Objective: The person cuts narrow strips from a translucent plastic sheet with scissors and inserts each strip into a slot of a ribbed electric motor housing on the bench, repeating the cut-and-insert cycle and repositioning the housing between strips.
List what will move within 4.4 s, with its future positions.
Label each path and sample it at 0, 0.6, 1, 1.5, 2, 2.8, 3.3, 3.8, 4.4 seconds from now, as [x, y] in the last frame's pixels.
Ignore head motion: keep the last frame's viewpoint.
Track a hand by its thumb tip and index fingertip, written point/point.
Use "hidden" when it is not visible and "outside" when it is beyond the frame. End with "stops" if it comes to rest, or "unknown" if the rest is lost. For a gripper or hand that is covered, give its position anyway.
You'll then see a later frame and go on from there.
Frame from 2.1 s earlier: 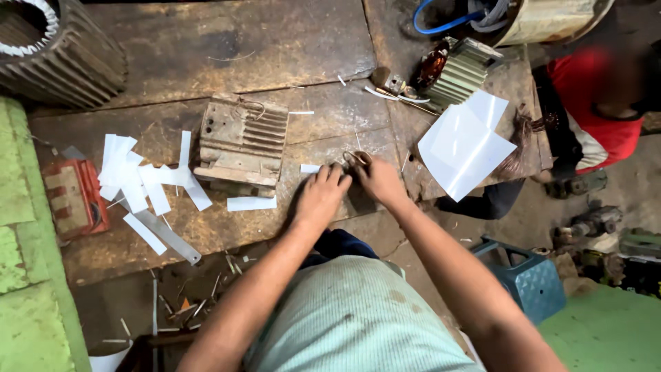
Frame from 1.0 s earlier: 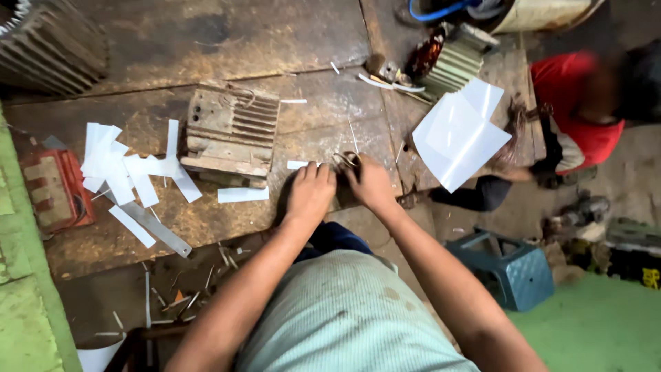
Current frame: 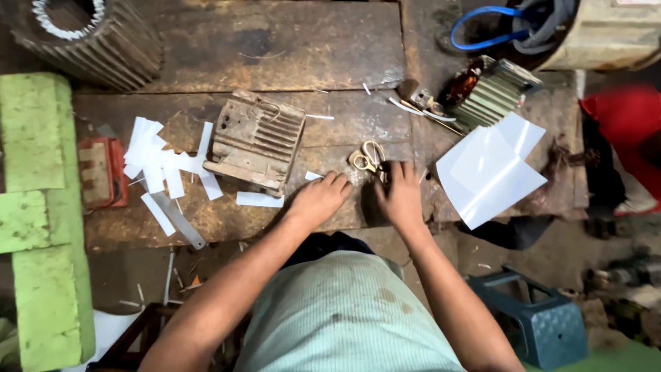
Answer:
translucent plastic strip: [315, 177] [327, 195] [306, 208] [301, 165] [295, 165] [287, 166] hidden hidden hidden
left hand: [339, 196]/[346, 186] [322, 199]/[320, 195] [301, 211]/[299, 207] [264, 225]/[264, 220] [258, 234]/[259, 228] [188, 179]/[196, 180] [177, 143]/[205, 136] [184, 143]/[202, 141] [182, 135]/[210, 135]
right hand: [375, 179]/[385, 160] [339, 201]/[338, 188] [322, 221]/[313, 199] [294, 169]/[293, 160] [282, 164]/[282, 155] [296, 173]/[295, 165] [288, 175]/[292, 160] [290, 180]/[284, 165] [289, 176]/[281, 159]

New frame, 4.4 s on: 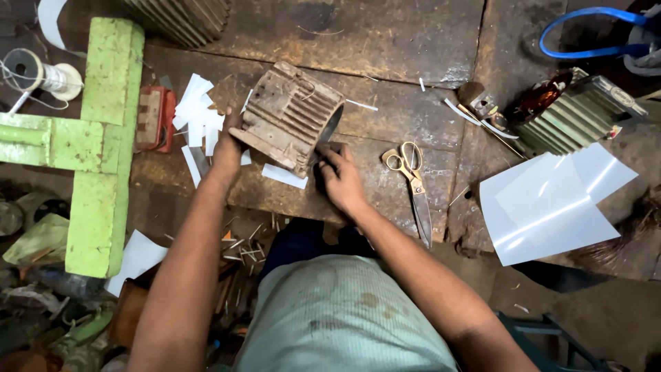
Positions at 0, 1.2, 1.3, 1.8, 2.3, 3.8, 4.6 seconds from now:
translucent plastic strip: [285, 176] [308, 242] [299, 248] [278, 253] [310, 239] [338, 227] [353, 210]
left hand: [228, 98]/[257, 103] [298, 205]/[300, 186] [308, 236]/[314, 222] [302, 231]/[305, 226] [332, 217]/[326, 204] [359, 210]/[362, 202] [366, 208]/[370, 199]
right hand: [319, 160]/[315, 141] [341, 230]/[345, 219] [333, 238]/[339, 234] [308, 256]/[314, 245] [347, 220]/[349, 215] [372, 214]/[381, 214] [374, 220]/[384, 220]

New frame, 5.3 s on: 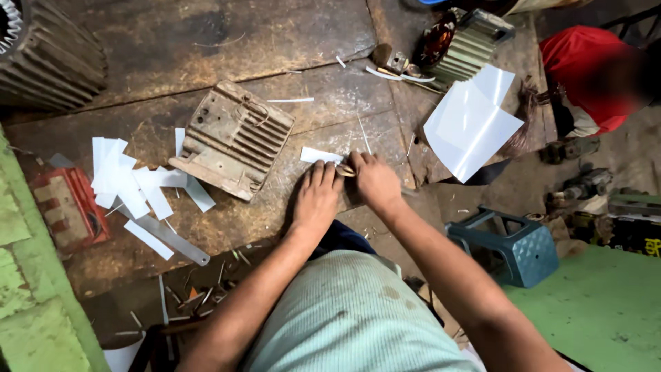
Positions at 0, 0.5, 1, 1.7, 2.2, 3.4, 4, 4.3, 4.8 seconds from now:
gold-handled scissors: [356, 174] [354, 173] [375, 175] [369, 159] [352, 174] [378, 157] stops
translucent plastic strip: [321, 156] [322, 156] [333, 155] [304, 159] [318, 163] [327, 176] [297, 154] [277, 150] [273, 149]
left hand: [335, 188]/[340, 163] [336, 191]/[342, 169] [339, 190]/[360, 175] [338, 163]/[339, 154] [333, 201]/[336, 174] [314, 176]/[311, 167] [193, 134]/[172, 130] [189, 138]/[169, 135] [188, 139]/[169, 135]
right hand: [349, 163]/[351, 152] [347, 169]/[346, 157] [349, 162]/[347, 164] [356, 152]/[366, 142] [345, 172]/[344, 159] [336, 187]/[341, 169] [295, 162]/[292, 148] [271, 153]/[270, 140] [266, 150]/[269, 131]

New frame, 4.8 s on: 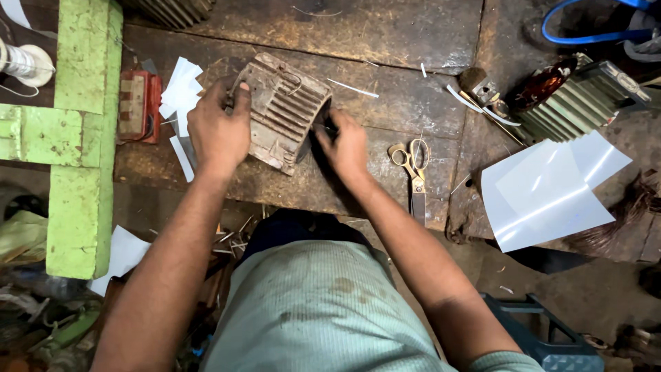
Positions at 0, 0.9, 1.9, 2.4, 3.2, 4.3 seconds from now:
brown ribbed motor housing: [283, 111] [280, 111] [349, 128] [353, 131] [331, 127] [276, 115]
left hand: [245, 85]/[233, 76] [243, 99]/[238, 76] [284, 128]/[279, 112] [298, 122]/[294, 115] [226, 118]/[226, 102] [319, 192]/[322, 186]
right hand: [314, 126]/[325, 111] [315, 138]/[318, 123] [388, 138]/[380, 137] [374, 158]/[373, 156] [359, 162]/[370, 148] [333, 214]/[338, 204]

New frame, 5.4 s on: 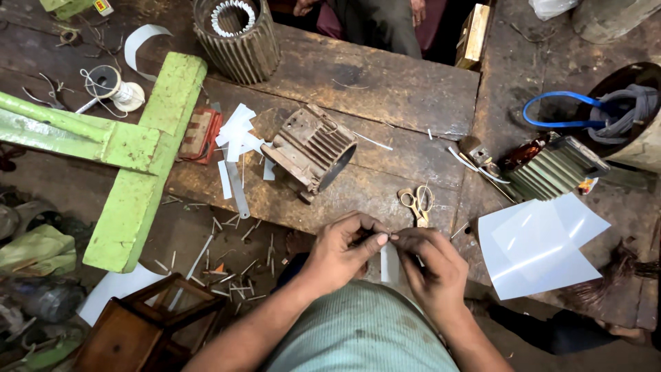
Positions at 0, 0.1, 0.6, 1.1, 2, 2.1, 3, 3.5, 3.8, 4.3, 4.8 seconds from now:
gold-handled scissors: [421, 219] [421, 219] [421, 219] [421, 219] [421, 219] [421, 219] [403, 212] [405, 213] [406, 210] [418, 234] [424, 230]
translucent plastic strip: [387, 259] [383, 259] [381, 238] [384, 233] [387, 251] [382, 251] [372, 201] [374, 202] [374, 201] [387, 239] [406, 212]
left hand: [385, 240]/[383, 239] [383, 242]/[380, 238] [382, 254]/[382, 223] [374, 234]/[378, 226] [388, 237]/[385, 230] [387, 236]/[385, 228] [374, 234]/[390, 212] [374, 235]/[390, 214] [380, 232]/[391, 217] [385, 240]/[381, 225] [396, 205]/[397, 199]
right hand: [400, 248]/[401, 241] [397, 246]/[401, 237] [391, 240]/[397, 230] [394, 246]/[396, 236] [399, 245]/[404, 238] [393, 249]/[398, 242] [400, 211]/[417, 201] [394, 214]/[397, 203] [397, 206]/[404, 195] [392, 220]/[394, 220] [402, 216]/[412, 212]

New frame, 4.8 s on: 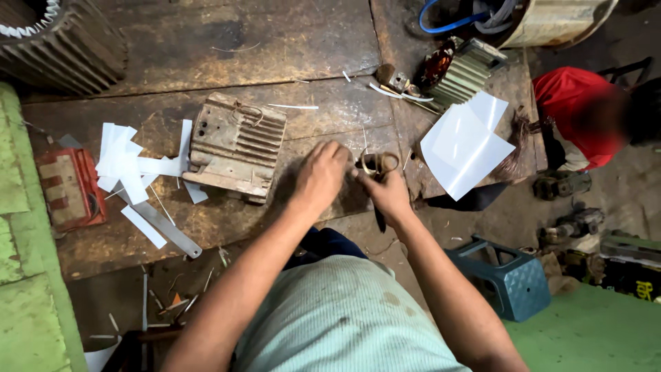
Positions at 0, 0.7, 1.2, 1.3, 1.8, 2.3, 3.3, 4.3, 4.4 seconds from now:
gold-handled scissors: [378, 174] [360, 166] [346, 173] [346, 180] [346, 177] [355, 156] [369, 167] stops
translucent plastic strip: [356, 165] [302, 166] [310, 172] [311, 172] [312, 170] [296, 175] [276, 161] [278, 161] [271, 161]
left hand: [344, 163]/[344, 157] [334, 177]/[334, 171] [328, 206]/[331, 177] [329, 205]/[331, 179] [326, 206]/[331, 181] [325, 190]/[334, 175] [265, 235]/[257, 228] [245, 230]/[237, 224] [236, 223]/[229, 218]
right hand: [354, 170]/[360, 162] [347, 162]/[358, 154] [342, 178]/[344, 167] [342, 177]/[341, 168] [337, 180]/[335, 167] [345, 157]/[358, 140] [274, 165]/[274, 154] [282, 173]/[286, 163] [276, 170]/[278, 160]

